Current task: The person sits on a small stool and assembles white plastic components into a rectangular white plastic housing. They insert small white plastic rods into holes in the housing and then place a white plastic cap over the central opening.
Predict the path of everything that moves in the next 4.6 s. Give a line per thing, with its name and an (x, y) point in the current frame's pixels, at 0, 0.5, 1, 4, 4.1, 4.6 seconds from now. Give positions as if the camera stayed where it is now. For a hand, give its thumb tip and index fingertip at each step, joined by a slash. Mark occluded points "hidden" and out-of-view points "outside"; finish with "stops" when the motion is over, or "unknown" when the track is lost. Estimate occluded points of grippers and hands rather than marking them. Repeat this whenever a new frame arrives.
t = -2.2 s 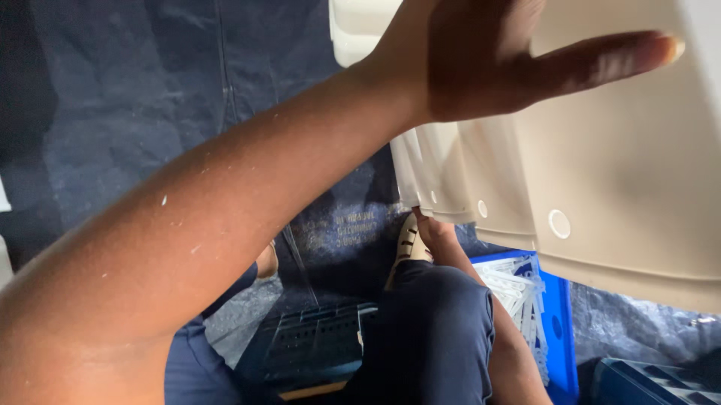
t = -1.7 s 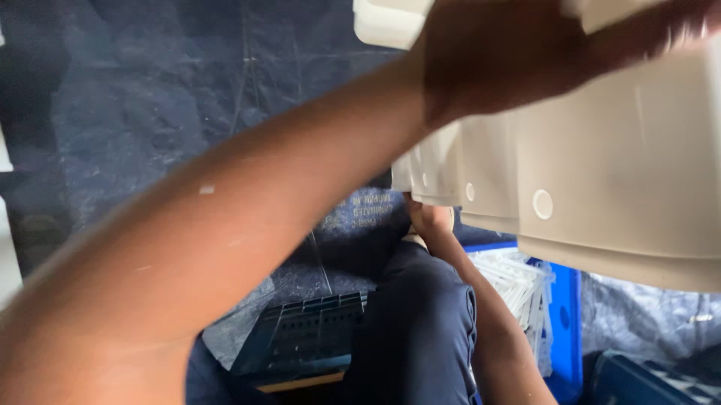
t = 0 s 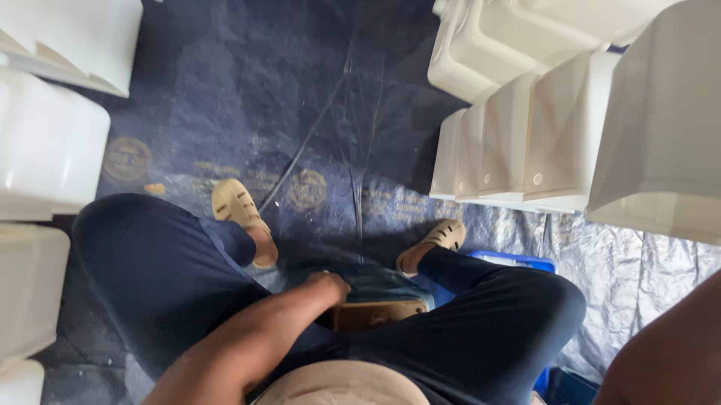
rectangular white plastic housing: (665, 124) (511, 134) (348, 145) hidden hidden hidden
small blue crate stool with brown seat: (372, 298) (365, 293) (339, 310) (332, 248) stops
left hand: (345, 322)/(341, 289) (321, 320)/(317, 281) (314, 346)/(305, 296) unknown

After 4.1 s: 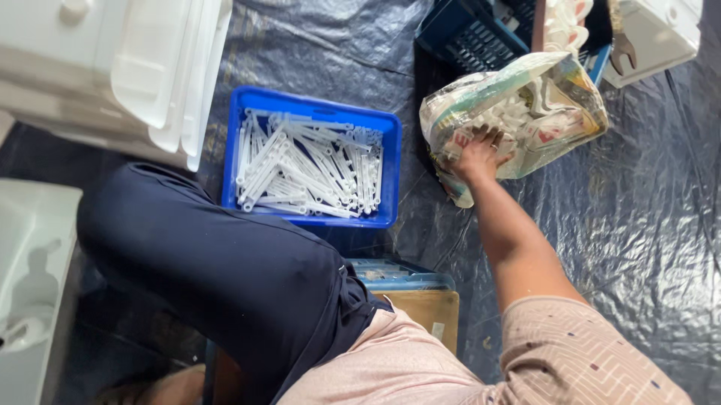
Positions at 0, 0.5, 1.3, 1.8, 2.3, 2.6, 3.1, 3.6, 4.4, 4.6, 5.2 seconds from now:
rectangular white plastic housing: hidden hidden (10, 322) (27, 332) outside outside (44, 356) (29, 369) (15, 363) (25, 355) (8, 349)
printed plastic sack of parts: (516, 118) (512, 121) (456, 196) (392, 240) (392, 240) (392, 240) (392, 240) (448, 206) (416, 196) stops
right hand: (447, 138)/(475, 112) (453, 155)/(452, 151) (419, 254)/(423, 254) (56, 333)/(61, 321) (55, 359)/outside (99, 328)/(71, 345) (172, 170)/(170, 174) (340, 221)/(329, 214) (238, 349)/(232, 343) (254, 350)/(251, 346) (144, 382)/(145, 374)

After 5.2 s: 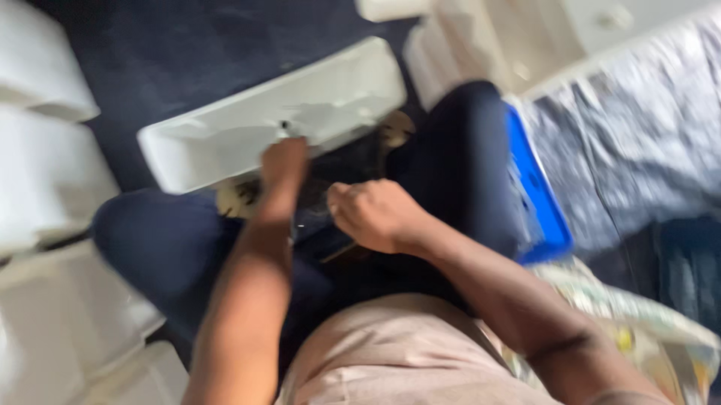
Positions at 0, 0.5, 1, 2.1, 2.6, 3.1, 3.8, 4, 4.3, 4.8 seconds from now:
rectangular white plastic housing: (274, 116) (261, 129) (251, 127) (270, 157) (276, 140) (274, 133) (283, 133) (282, 133) (285, 121) (281, 125)
white plastic lever rod: hidden hidden hidden (548, 338) (550, 302) (696, 296) (363, 66) (353, 79) (327, 85) (338, 103)
small white plastic flush handle: hidden hidden hidden hidden hidden hidden (344, 107) (325, 106) hidden hidden
left hand: (298, 142)/(295, 152) (273, 161)/(260, 160) (276, 174)/(269, 162) (266, 163)/(254, 163) (273, 176)/(263, 168) (323, 163)/(308, 156) (298, 149)/(286, 145) (301, 142)/(285, 139) (315, 139)/(310, 141) (300, 144)/(278, 124)
right hand: (345, 214)/(348, 210) (611, 369)/(600, 358) (512, 231)/(516, 224) (545, 369)/(543, 358) (541, 320)/(554, 317) (694, 295)/(690, 295) (346, 74)/(340, 95) (350, 62)/(337, 91) (310, 87)/(304, 103) (366, 91)/(372, 78)

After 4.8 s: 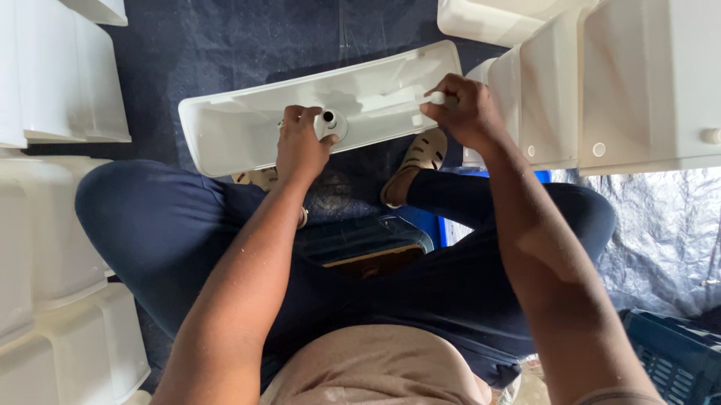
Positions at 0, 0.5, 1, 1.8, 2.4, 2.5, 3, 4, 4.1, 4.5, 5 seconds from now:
white plastic lever rod: (389, 109) (371, 126) (376, 123) (385, 130) (378, 139) (378, 138) (363, 137) stops
left hand: (334, 134)/(319, 107) (318, 140)/(316, 121) (371, 148)/(365, 112) (371, 146)/(394, 118) (369, 152)/(390, 129) (355, 154)/(386, 127) (385, 151)/(409, 122) (384, 154)/(419, 125) (384, 153)/(418, 125) (382, 157)/(417, 128) (378, 157)/(414, 125)
right hand: (421, 109)/(431, 98) (391, 131)/(397, 123) (397, 129)/(401, 120) (424, 128)/(414, 119) (428, 159)/(417, 129) (432, 149)/(417, 130) (452, 159)/(458, 123) (426, 178)/(419, 169) (426, 177)/(419, 169) (421, 169)/(432, 167) (422, 163)/(430, 148)

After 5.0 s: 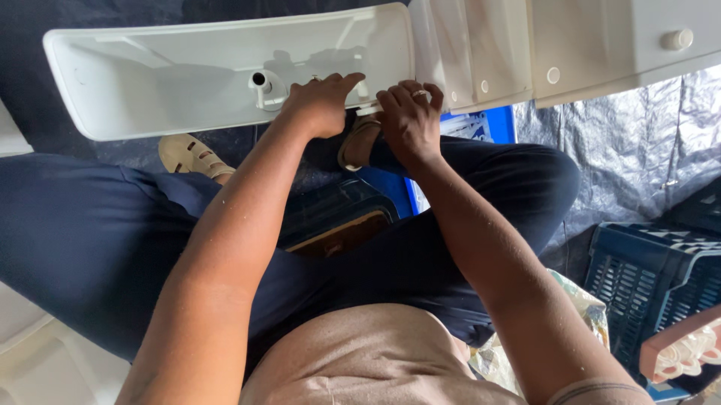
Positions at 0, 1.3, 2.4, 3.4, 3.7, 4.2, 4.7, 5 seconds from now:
rectangular white plastic housing: (237, 73) (240, 73) (240, 73) (240, 73) (240, 73) (240, 73) (234, 80) (281, 91)
white plastic lever rod: (302, 99) (296, 93) (287, 97) (281, 98) (278, 99) (276, 94) (272, 93) (233, 110)
small white plastic flush handle: (368, 107) (355, 108) (353, 110) (345, 107) (340, 103) (338, 106) (326, 96) hidden
left hand: (325, 116)/(360, 72) (344, 90)/(353, 80) (339, 90)/(344, 84) (330, 84)/(332, 81) (323, 83)/(324, 77) (326, 89)/(326, 82) (327, 121)/(317, 80) (311, 96)/(300, 86)
right hand: (374, 116)/(380, 97) (367, 114)/(366, 110) (353, 116)/(362, 113) (349, 115)/(357, 113) (347, 110)/(351, 109) (345, 109)/(348, 108) (344, 124)/(341, 109) (325, 110)/(322, 95)

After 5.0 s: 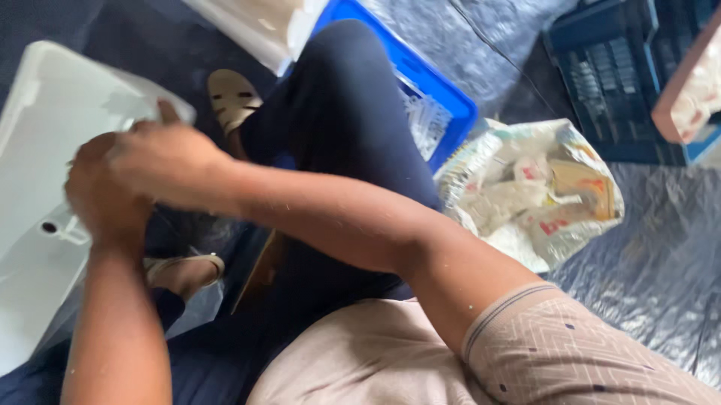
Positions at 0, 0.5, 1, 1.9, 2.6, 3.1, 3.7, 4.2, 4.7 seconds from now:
rectangular white plastic housing: (68, 191) (62, 199) (50, 215) outside outside outside outside outside outside
white plastic lever rod: (81, 225) (67, 237) (85, 217) (115, 185) (123, 183) (120, 186) (123, 181) (130, 180) (124, 185)
left hand: (146, 150)/(126, 151) (132, 171)/(110, 157) (113, 211)/(103, 216) (199, 152)/(153, 139) (203, 149)/(152, 133) (194, 150)/(153, 141) (200, 153)/(162, 136) (196, 157)/(171, 135) (201, 159)/(169, 143)
right hand: (134, 169)/(119, 158) (430, 111)/(425, 104) (405, 146)/(410, 144) (137, 120)/(128, 104) (153, 115)/(146, 114) (206, 129)/(144, 112) (208, 144)/(176, 119) (209, 140)/(179, 119) (202, 157)/(173, 118)

